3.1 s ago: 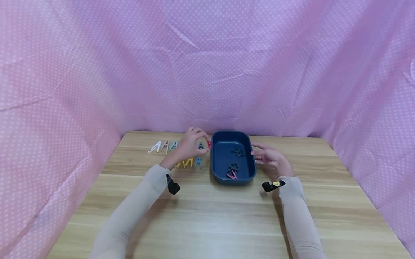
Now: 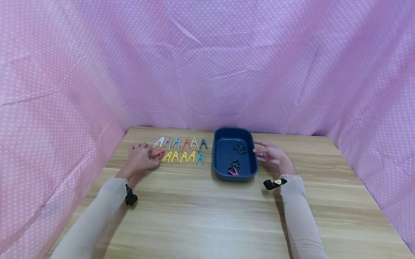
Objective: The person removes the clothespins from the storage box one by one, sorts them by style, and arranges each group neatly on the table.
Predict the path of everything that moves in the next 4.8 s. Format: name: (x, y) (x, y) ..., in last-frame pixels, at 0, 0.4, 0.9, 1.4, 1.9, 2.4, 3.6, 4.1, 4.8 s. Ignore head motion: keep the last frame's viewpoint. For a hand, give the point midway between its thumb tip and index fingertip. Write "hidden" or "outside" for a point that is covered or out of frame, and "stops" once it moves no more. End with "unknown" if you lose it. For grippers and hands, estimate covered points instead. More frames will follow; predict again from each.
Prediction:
pinkish-red clothespin: (233, 171) (233, 171) (233, 171) (233, 171) (233, 171) (234, 172) (232, 161) (221, 146) (185, 139)
left hand: (152, 161) (154, 163) (164, 154) (203, 149) (230, 163) (233, 171) (227, 160) (214, 148) (177, 143)

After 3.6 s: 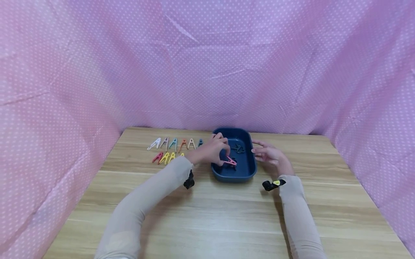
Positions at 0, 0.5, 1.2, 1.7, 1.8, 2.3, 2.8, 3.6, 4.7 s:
pinkish-red clothespin: (230, 161) (219, 147) (182, 139) (161, 146) (158, 146) (151, 151) (151, 154) (152, 157) hidden
left hand: (225, 161) (212, 148) (174, 144) (152, 150) (149, 152) (143, 158) (144, 160) (147, 163) (184, 147)

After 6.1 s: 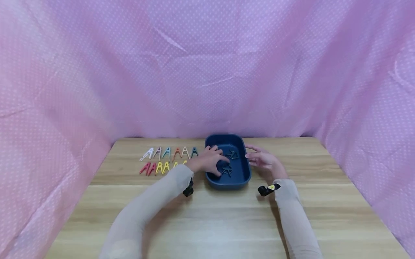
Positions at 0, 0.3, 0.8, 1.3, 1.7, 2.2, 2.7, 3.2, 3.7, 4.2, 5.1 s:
dark green claw clip: (226, 170) (226, 170) (226, 168) (226, 163) (220, 155) (191, 151) (190, 171) (191, 178) stops
left hand: (225, 171) (225, 170) (224, 169) (224, 165) (216, 157) (189, 154) (186, 173) (188, 180) (188, 182) (188, 178) (223, 154)

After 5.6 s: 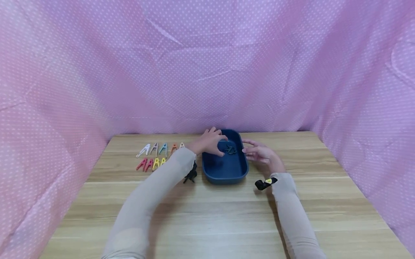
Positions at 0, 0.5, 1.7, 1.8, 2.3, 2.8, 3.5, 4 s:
dark green claw clip: (230, 150) (230, 150) (230, 150) (230, 150) (229, 150) (227, 149) (223, 145) (214, 140)
left hand: (225, 148) (225, 151) (224, 154) (224, 155) (224, 154) (222, 154) (219, 149) (209, 144)

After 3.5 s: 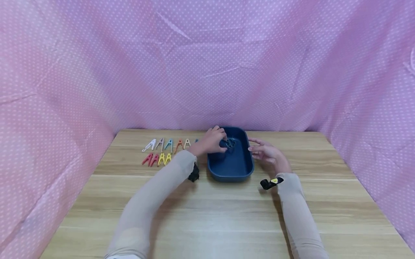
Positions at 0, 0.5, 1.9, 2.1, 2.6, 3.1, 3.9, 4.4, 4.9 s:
dark green claw clip: (230, 143) (220, 138) (180, 154) (179, 156) (179, 162) (181, 168) stops
left hand: (225, 147) (215, 142) (174, 158) (173, 160) (173, 167) (175, 173) (174, 177) stops

